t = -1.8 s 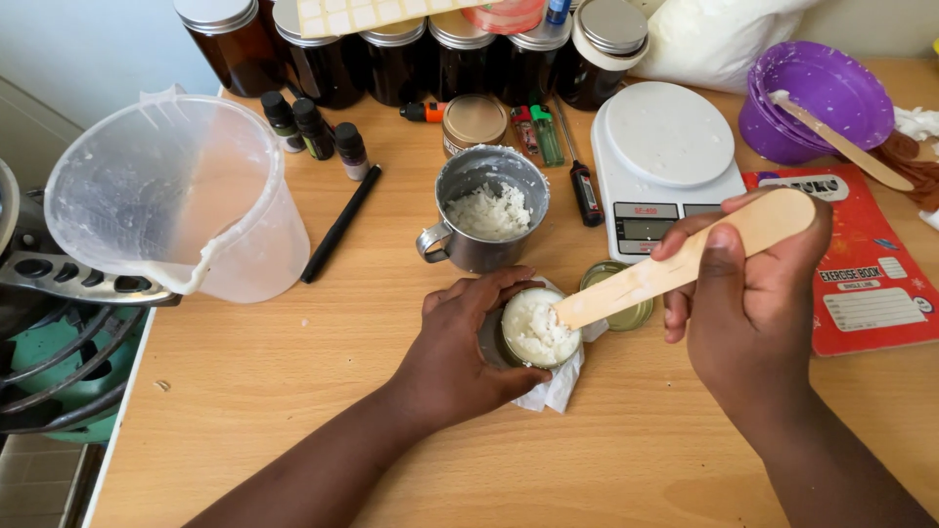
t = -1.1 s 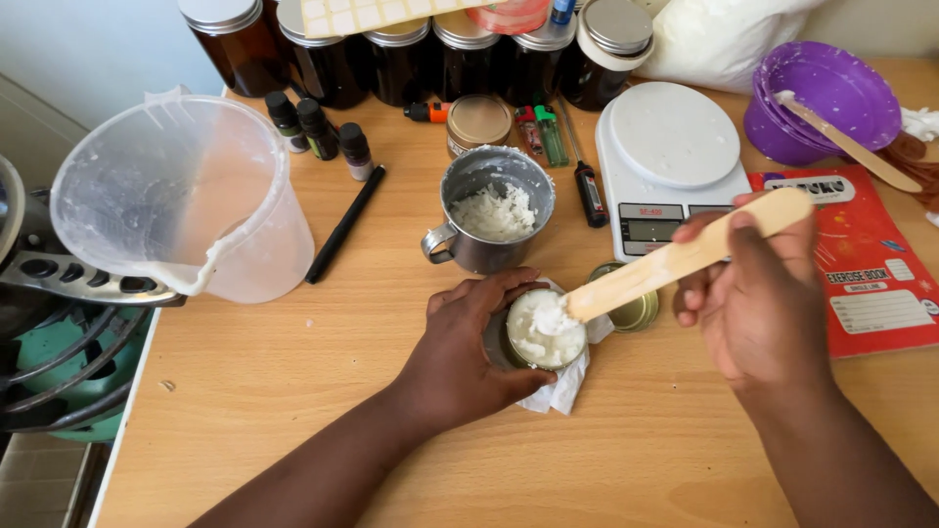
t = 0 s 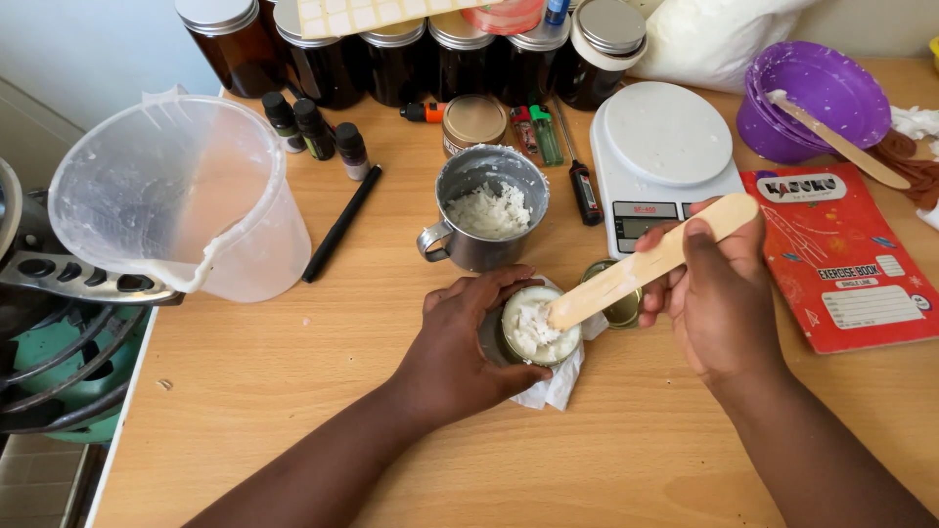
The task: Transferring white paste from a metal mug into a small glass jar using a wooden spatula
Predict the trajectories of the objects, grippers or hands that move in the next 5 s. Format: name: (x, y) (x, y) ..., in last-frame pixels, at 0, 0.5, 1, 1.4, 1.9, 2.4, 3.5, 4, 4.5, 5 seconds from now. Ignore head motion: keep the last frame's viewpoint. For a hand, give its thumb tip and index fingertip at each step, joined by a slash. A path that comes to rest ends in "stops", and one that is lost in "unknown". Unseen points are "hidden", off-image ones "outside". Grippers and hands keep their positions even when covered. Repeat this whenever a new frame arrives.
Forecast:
wooden spatula: (653, 263) (746, 258) (703, 308) (730, 269) (679, 253) (655, 254) (631, 198) (700, 213) (724, 273) (705, 263)
right hand: (693, 225)/(698, 223) (806, 229)/(819, 211) (748, 316)/(754, 289) (762, 263)/(793, 241) (711, 228)/(728, 214) (700, 212)/(699, 213) (728, 199)/(698, 201) (810, 182)/(789, 195) (793, 266)/(767, 255) (758, 250)/(760, 239)

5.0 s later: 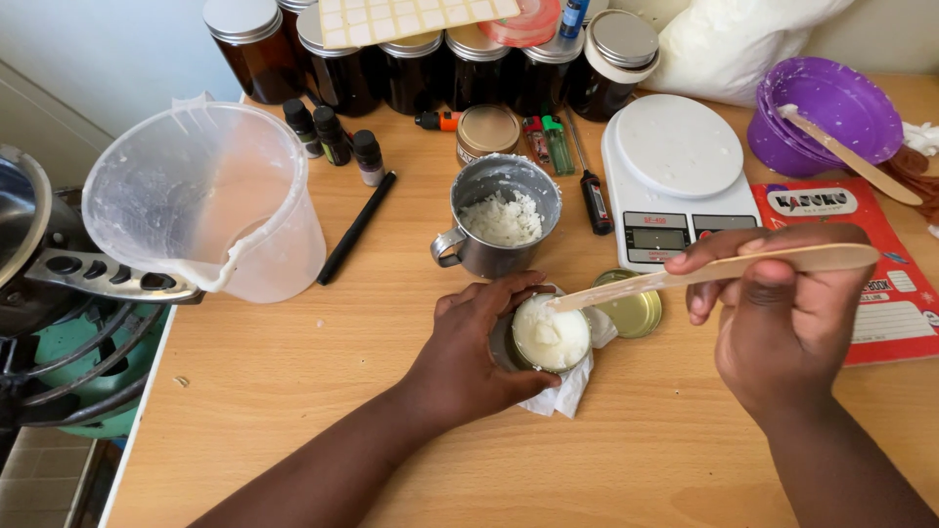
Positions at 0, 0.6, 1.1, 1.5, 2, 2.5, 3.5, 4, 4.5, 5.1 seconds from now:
wooden spatula: (716, 273) (723, 266) (695, 271) (656, 272) (709, 264) (724, 298) (643, 276) (752, 273) (705, 278) (653, 273)
left hand: (555, 391)/(542, 279) (556, 392)/(540, 281) (556, 392)/(540, 280) (555, 391)/(542, 279) (558, 394)/(534, 260) (552, 384)/(545, 280) (554, 388)/(538, 272) stops
right hand: (769, 261)/(771, 251) (790, 251)/(765, 237) (736, 239)/(741, 238) (707, 224)/(703, 232) (788, 226)/(771, 217) (763, 273)/(734, 287) (694, 223)/(683, 237) (823, 240)/(814, 225) (743, 246)/(754, 244) (705, 226)/(696, 230)

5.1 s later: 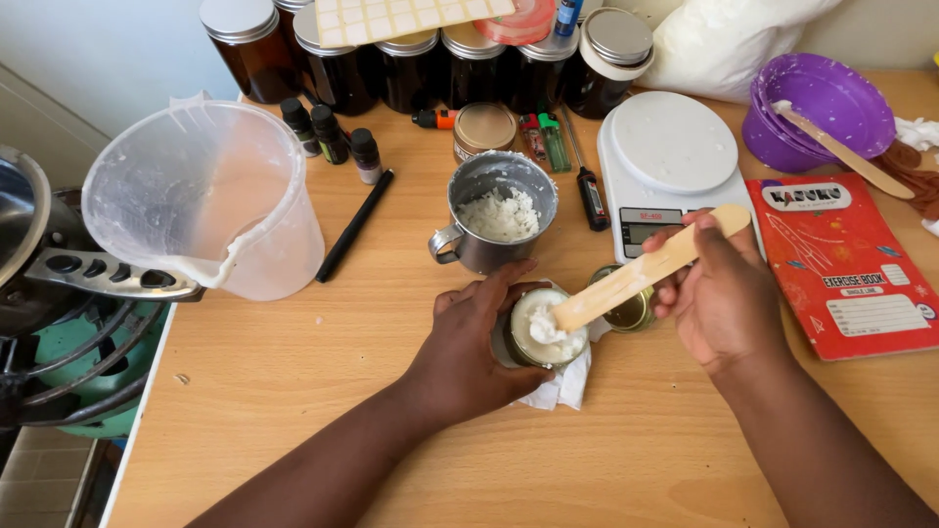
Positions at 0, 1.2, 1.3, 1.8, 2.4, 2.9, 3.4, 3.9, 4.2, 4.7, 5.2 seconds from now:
wooden spatula: (650, 268) (644, 199) (662, 188) (736, 240) (670, 382) (743, 319) (742, 284) (723, 281) (715, 268) (700, 262) (654, 269)
white paper tissue: (568, 377) (574, 376) (578, 370) (576, 366) (577, 370) (579, 377) (587, 370) stops
left hand: (549, 382)/(535, 268) (551, 382)/(530, 266) (562, 397)/(527, 263) (540, 379)/(541, 272) (550, 384)/(535, 273) (533, 382)/(549, 282) (553, 386)/(545, 283) (552, 387)/(530, 266) stops
right hand: (701, 221)/(692, 225) (746, 193)/(724, 201) (777, 189)/(733, 184) (840, 203)/(800, 205) (671, 394)/(671, 388) (778, 319)/(760, 276) (790, 270)/(762, 252) (751, 251)/(749, 250) (752, 234)/(747, 233) (732, 224)/(733, 226) (698, 228)/(685, 231)

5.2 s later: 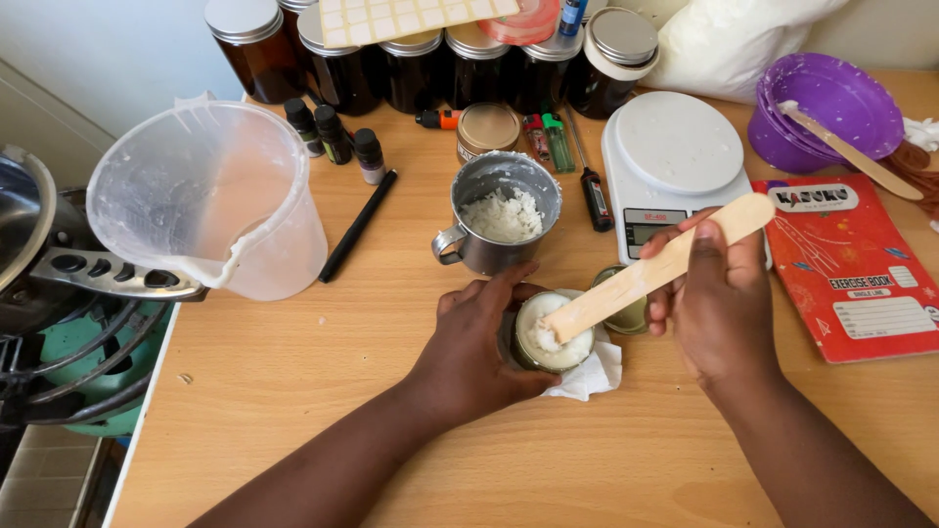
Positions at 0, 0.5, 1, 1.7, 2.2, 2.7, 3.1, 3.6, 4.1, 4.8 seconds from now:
wooden spatula: (657, 270) (751, 277) (701, 260) (733, 311) (724, 275) (713, 261) (685, 263) (657, 270) (683, 238) (649, 213)
left hand: (556, 388)/(536, 269) (556, 387)/(536, 271) (555, 388)/(540, 272) (555, 388)/(540, 274) (555, 388)/(542, 274) (558, 389)/(540, 274) (556, 388)/(541, 273) (557, 389)/(543, 274) (556, 390)/(544, 277) (537, 382)/(552, 280)
right hand: (703, 228)/(689, 231) (794, 253)/(788, 246) (742, 229)/(730, 227) (747, 290)/(732, 288) (745, 245)/(749, 241) (744, 227)/(742, 223) (713, 230)/(709, 232) (702, 229)/(687, 231) (759, 204)/(739, 204) (719, 223)/(712, 219)

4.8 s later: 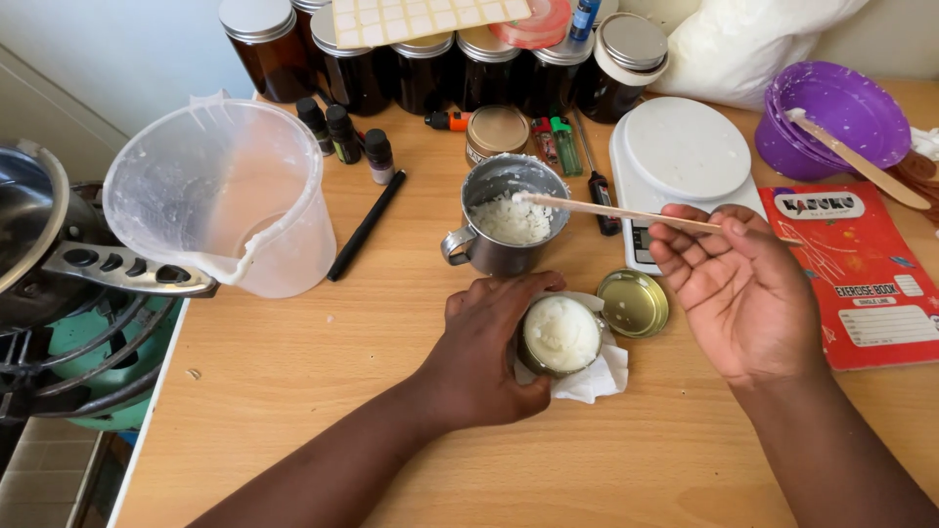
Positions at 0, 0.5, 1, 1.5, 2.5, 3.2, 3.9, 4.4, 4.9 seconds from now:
wooden spatula: (657, 219) (741, 245) (749, 300) (741, 288) (715, 271) (686, 271) (758, 301) (748, 278) (704, 271)
left hand: (543, 384)/(559, 284) (565, 386)/(554, 286) (566, 390)/(554, 288) (563, 386)/(558, 294) (561, 390)/(556, 293) (561, 391)/(554, 294) (557, 389)/(543, 300) stops
right hand: (727, 230)/(721, 226) (803, 205)/(780, 213) (757, 299)/(780, 254) (745, 273)/(765, 259) (731, 248)/(749, 238) (709, 243)/(714, 240) (768, 283)/(799, 271) (756, 256)/(781, 252) (720, 249)/(731, 241)

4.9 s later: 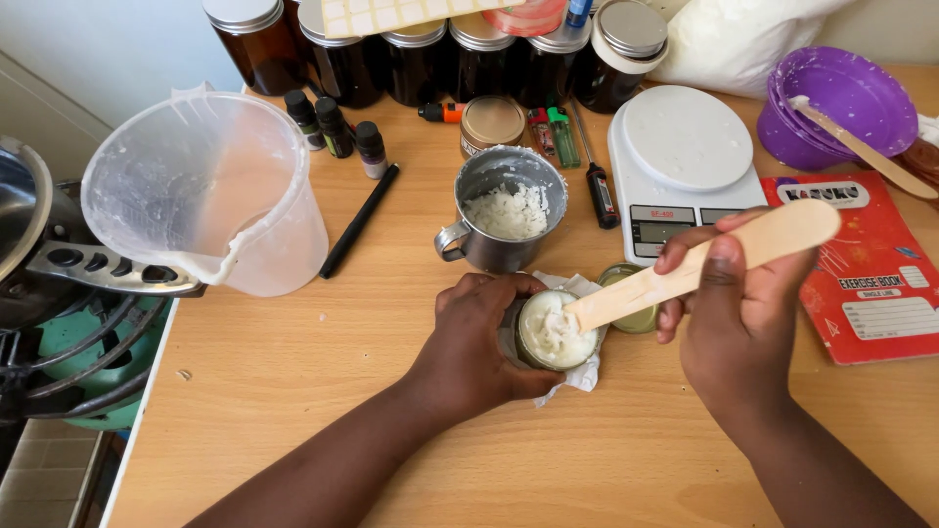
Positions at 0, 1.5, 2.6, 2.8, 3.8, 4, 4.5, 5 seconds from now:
wooden spatula: (704, 265) (709, 254) (752, 283) (755, 284) (746, 336) (756, 299) (747, 259) (685, 265)
left hand: (559, 389)/(542, 295) (553, 387)/(554, 290) (558, 380)/(566, 292) (561, 384)/(562, 266) (590, 413)/(589, 306) (581, 403)/(561, 260) (577, 397)/(548, 262) (576, 399)/(547, 265)
right hand: (720, 242)/(732, 234) (735, 234)/(740, 224) (776, 274)/(792, 256) (802, 268)/(805, 246) (757, 338)/(789, 319) (805, 289)/(816, 262) (755, 238)/(777, 229) (709, 235)/(711, 230)

